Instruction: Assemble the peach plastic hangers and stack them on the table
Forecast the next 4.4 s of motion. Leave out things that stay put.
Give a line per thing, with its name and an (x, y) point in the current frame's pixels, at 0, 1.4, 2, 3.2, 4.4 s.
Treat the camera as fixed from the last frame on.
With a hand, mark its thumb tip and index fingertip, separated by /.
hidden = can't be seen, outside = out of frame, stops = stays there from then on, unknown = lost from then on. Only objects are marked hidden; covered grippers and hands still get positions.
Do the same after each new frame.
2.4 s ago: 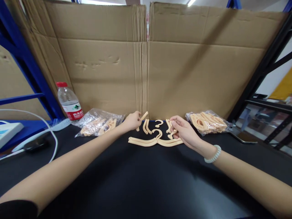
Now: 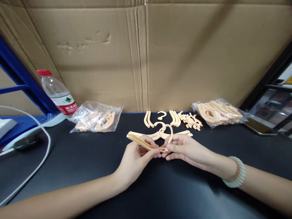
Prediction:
peach hanger arm: (145, 144) (141, 142) (147, 138) (138, 134) (140, 139)
peach hanger hook: (171, 134) (172, 133) (169, 135) (160, 132) (158, 139)
peach hanger arm: (173, 118) (173, 118) (173, 118) (179, 121) (175, 132)
right hand: (165, 146)/(166, 147) (162, 148)/(163, 147) (163, 147)/(165, 146) (183, 112)/(178, 113) (164, 149)/(164, 145)

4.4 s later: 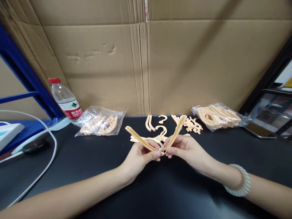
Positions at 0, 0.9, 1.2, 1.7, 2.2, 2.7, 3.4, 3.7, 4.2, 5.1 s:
peach hanger arm: (142, 141) (140, 139) (146, 137) (149, 145) (148, 148) (147, 143) stops
peach hanger hook: (159, 142) (158, 133) (160, 130) (161, 130) (163, 131) (164, 129) stops
peach hanger arm: (176, 134) (174, 134) (185, 135) (185, 140) (180, 149) (178, 142) stops
left hand: (165, 153)/(161, 151) (163, 149)/(158, 149) (154, 137)/(149, 137) (143, 144)/(144, 143) (140, 144)/(139, 147) (141, 141)/(139, 143) (150, 154)/(148, 159) (150, 155)/(148, 158) (146, 143)/(144, 147) (135, 129)/(137, 127)
right hand: (165, 151)/(165, 148) (165, 151)/(167, 146) (185, 138)/(186, 132) (190, 143)/(188, 138) (185, 149)/(186, 148) (186, 139)/(185, 140) (184, 125)/(184, 129) (185, 122)/(187, 126) (191, 120)/(193, 124) (204, 146)/(211, 145)

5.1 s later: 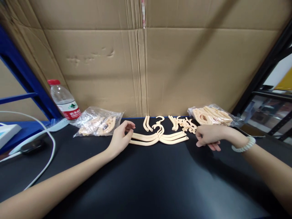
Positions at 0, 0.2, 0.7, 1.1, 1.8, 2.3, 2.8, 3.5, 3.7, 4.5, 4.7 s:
peach hanger arm: (145, 123) (145, 123) (142, 124) (142, 123) (150, 143) (145, 144) (146, 151) (149, 154) (148, 149) (143, 143) (140, 140)
peach hanger hook: hidden hidden (159, 118) (163, 108) (170, 137) (177, 139) (174, 142) (173, 143) (174, 142) (165, 140) (162, 138)
left hand: (133, 130)/(135, 128) (138, 126)/(139, 124) (145, 120)/(143, 118) (147, 120)/(145, 118) (161, 148)/(156, 145) (160, 152)/(155, 149) (160, 153)/(158, 154) (163, 157)/(161, 158) (163, 155)/(159, 156) (163, 154)/(162, 152) (162, 151)/(160, 150)
right hand: (198, 145)/(204, 144) (187, 127)/(191, 130) (160, 120)/(159, 122) (164, 108)/(164, 110) (170, 141)/(169, 134) (168, 151)/(170, 149) (167, 151)/(166, 151) (163, 153)/(167, 154) (164, 151)/(167, 153) (172, 133)/(169, 132) (174, 128)/(171, 128)

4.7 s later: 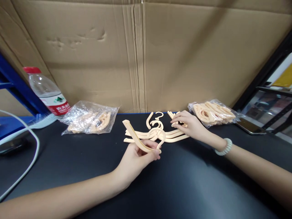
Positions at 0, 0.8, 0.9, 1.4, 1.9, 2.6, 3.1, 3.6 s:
peach hanger arm: (137, 141) (138, 140) (137, 140) (137, 141) (138, 140) (141, 140) (140, 140) (133, 135)
peach hanger hook: (162, 137) (163, 137) (162, 137) (162, 140) (158, 139) (154, 143) (156, 141) (154, 126)
peach hanger arm: (172, 116) (175, 116) (174, 114) (168, 117) (175, 130) (171, 134) (168, 135) (173, 139)
left hand: (162, 152)/(159, 151) (163, 152)/(159, 150) (163, 151)/(158, 150) (163, 152)/(158, 149) (162, 151)/(152, 142) (163, 156)/(152, 148) (161, 154)/(149, 149) (153, 141)/(144, 141)
right hand: (175, 125)/(171, 125) (186, 107)/(182, 110) (185, 110)/(182, 115) (174, 130)/(172, 119) (165, 146)/(163, 141) (161, 152)/(160, 151) (160, 155)/(160, 153) (174, 139)/(175, 135)

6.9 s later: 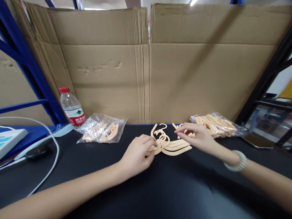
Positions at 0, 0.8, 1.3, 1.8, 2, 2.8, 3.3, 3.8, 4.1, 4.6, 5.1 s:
peach hanger arm: (152, 131) (152, 129) (150, 135) (153, 151) (153, 150) (152, 152) (154, 158) (152, 151) (152, 151) (147, 145) (148, 146)
peach hanger hook: (163, 126) (164, 123) (189, 129) (177, 153) (175, 154) (179, 148) (175, 147) (177, 149) (175, 148) (167, 141) (168, 141)
left hand: (151, 150)/(157, 148) (155, 128)/(153, 125) (149, 136)/(153, 135) (158, 147)/(155, 148) (162, 153)/(153, 147) (164, 159)/(159, 156) (167, 162)/(161, 162) (166, 160)/(157, 157) (169, 162)/(161, 155) (167, 157)/(162, 155) (168, 157)/(163, 156)
right hand: (178, 133)/(175, 134) (168, 123)/(166, 125) (185, 130)/(184, 129) (177, 151)/(169, 145) (174, 161)/(168, 143) (174, 158)/(173, 159) (171, 158)/(172, 160) (170, 158)/(173, 161) (169, 157)/(169, 160) (183, 133)/(177, 134) (182, 127)/(179, 127)

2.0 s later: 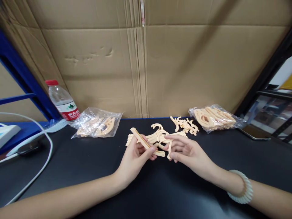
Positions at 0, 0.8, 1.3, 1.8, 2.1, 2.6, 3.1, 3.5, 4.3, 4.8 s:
peach hanger arm: (146, 145) (145, 147) (148, 153) (145, 146) (146, 145) (141, 140) (141, 141) (140, 142) (138, 145) (139, 147)
peach hanger hook: (170, 148) (175, 142) (170, 141) (172, 143) (170, 142) (162, 135) (163, 135) (163, 138) (163, 144) (161, 149)
peach hanger arm: (176, 123) (176, 123) (176, 123) (176, 123) (176, 123) (174, 122) (176, 120) (169, 133) (172, 138) (173, 139)
left hand: (157, 147)/(148, 142) (159, 154)/(153, 151) (161, 156)/(156, 156) (161, 155)/(152, 152) (163, 157)/(156, 149) (162, 151)/(158, 149) (162, 152)/(158, 150) (162, 154)/(158, 150) (163, 157)/(158, 153) (163, 162)/(162, 158)
right hand: (168, 156)/(164, 137) (168, 152)/(168, 153) (166, 152)/(168, 154) (165, 152)/(168, 155) (164, 151)/(164, 154) (180, 127)/(174, 128) (179, 121)/(176, 120) (179, 133)/(176, 131) (166, 153)/(164, 150) (166, 156)/(165, 154)

